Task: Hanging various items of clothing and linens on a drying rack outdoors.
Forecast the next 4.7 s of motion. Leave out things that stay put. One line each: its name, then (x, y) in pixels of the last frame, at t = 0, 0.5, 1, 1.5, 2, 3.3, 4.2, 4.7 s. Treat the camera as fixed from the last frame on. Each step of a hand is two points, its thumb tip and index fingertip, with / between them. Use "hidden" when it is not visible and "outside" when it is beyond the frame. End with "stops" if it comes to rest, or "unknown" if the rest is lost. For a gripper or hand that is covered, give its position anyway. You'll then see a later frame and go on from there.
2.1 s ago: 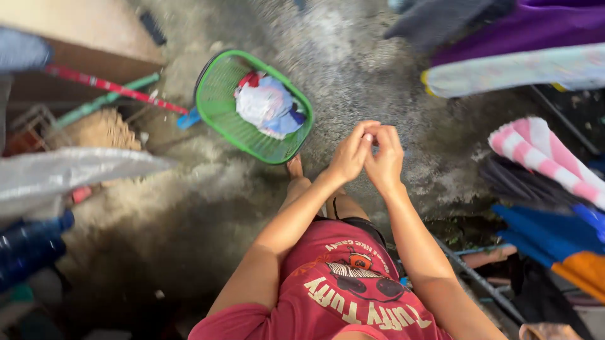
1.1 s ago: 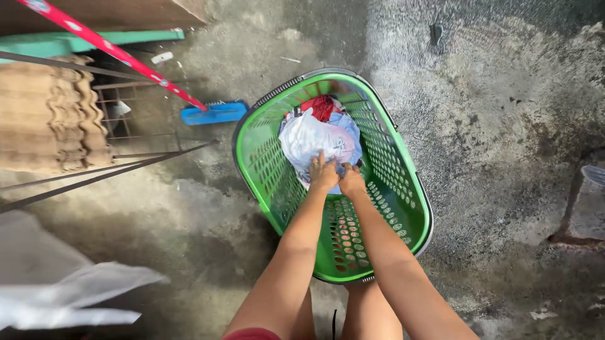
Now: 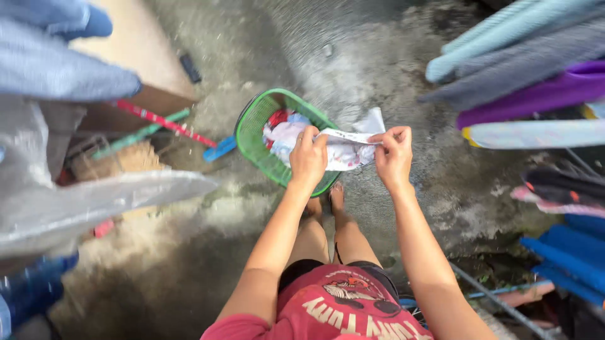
small white patterned garment: (348, 149) (571, 258) outside outside outside outside (538, 266) (579, 269)
black plastic hanger: hidden hidden hidden outside outside outside (556, 331) (541, 259)
left hand: (323, 146)/(326, 140) (510, 232)/(542, 224) outside outside outside (481, 324)/(495, 327) (553, 308)/(562, 303) (529, 223)/(522, 219)
right hand: (382, 146)/(373, 140) (564, 257)/(595, 250) outside outside outside outside (490, 267)/(500, 265) (581, 298)/(593, 297)

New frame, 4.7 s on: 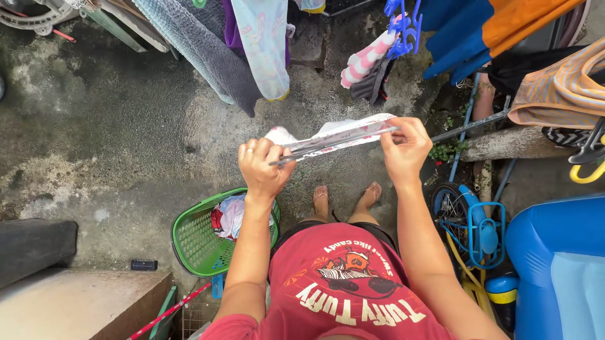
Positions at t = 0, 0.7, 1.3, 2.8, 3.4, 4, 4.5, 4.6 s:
small white patterned garment: (338, 134) (332, 131) outside hidden hidden hidden hidden (303, 3)
black plastic hanger: (336, 144) (317, 124) outside hidden hidden hidden hidden hidden
light blue shirt with dark collar: (233, 215) (233, 215) (233, 215) (233, 215) (236, 216) (204, 235) (168, 240) (155, 249)
left hand: (289, 150)/(281, 155) (299, 108)/(290, 107) outside (249, 224)/(250, 223) (250, 211)/(246, 213) (230, 225)/(214, 241) (164, 273)/(171, 270) (136, 282)/(143, 271)
right hand: (386, 129)/(388, 120) (355, 150)/(348, 111) outside (249, 219)/(250, 217) (263, 212)/(255, 206) (197, 232)/(198, 233) (142, 222)/(143, 219) (138, 228)/(138, 225)

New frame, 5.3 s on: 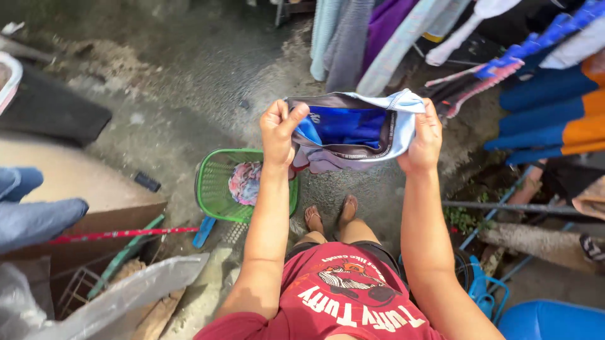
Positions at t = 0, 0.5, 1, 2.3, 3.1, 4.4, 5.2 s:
light blue shirt with dark collar: (354, 132) (457, 188) (480, 207) (530, 220) (528, 216) (410, 186) (418, 167)
yellow plastic hanger: hidden outside outside outside outside (514, 223) (472, 173)
left hand: (294, 102)/(284, 123) (499, 176)/(496, 165) (483, 174)/(489, 168) outside (603, 227)/outside (506, 205)/(500, 197) (479, 163)/(463, 161)
right hand: (417, 106)/(411, 105) (479, 194)/(534, 166) (570, 218)/(578, 219) outside outside (564, 291)/(571, 290) (524, 164)/(525, 155)

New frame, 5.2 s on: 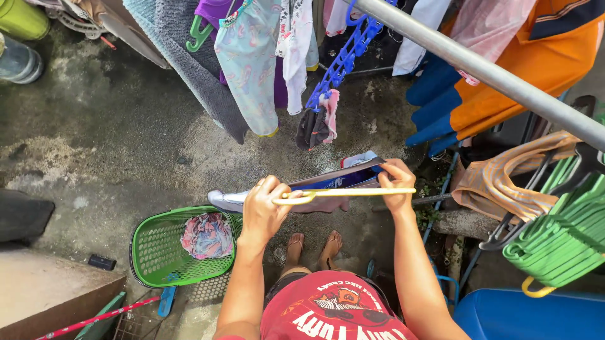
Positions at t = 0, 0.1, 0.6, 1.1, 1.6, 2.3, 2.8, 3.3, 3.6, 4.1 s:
light blue shirt with dark collar: (326, 186) (321, 183) (319, 173) (348, 179) (374, 200) (392, 126) (372, 96) (437, 118) stops
yellow plastic hanger: (336, 193) (333, 184) (328, 176) (333, 179) (378, 179) (408, 90) (393, 81) (385, 71) hidden hidden
left hand: (300, 196)/(286, 198) (295, 189)/(285, 190) (300, 182)/(292, 183) (324, 177)/(318, 168) (304, 144)/(304, 127) (417, 143)/(413, 114) (376, 139)/(371, 99) (301, 197)/(284, 179) (237, 227)/(234, 224) (199, 247)/(203, 246)
right hand: (382, 171)/(381, 163) (386, 169)/(380, 159) (391, 157)/(385, 148) (381, 207)/(377, 194) (422, 229)/(418, 216) (388, 164)/(396, 145) (347, 160)/(372, 142) (287, 217)/(286, 203) (237, 252)/(233, 242) (214, 255)/(212, 250)

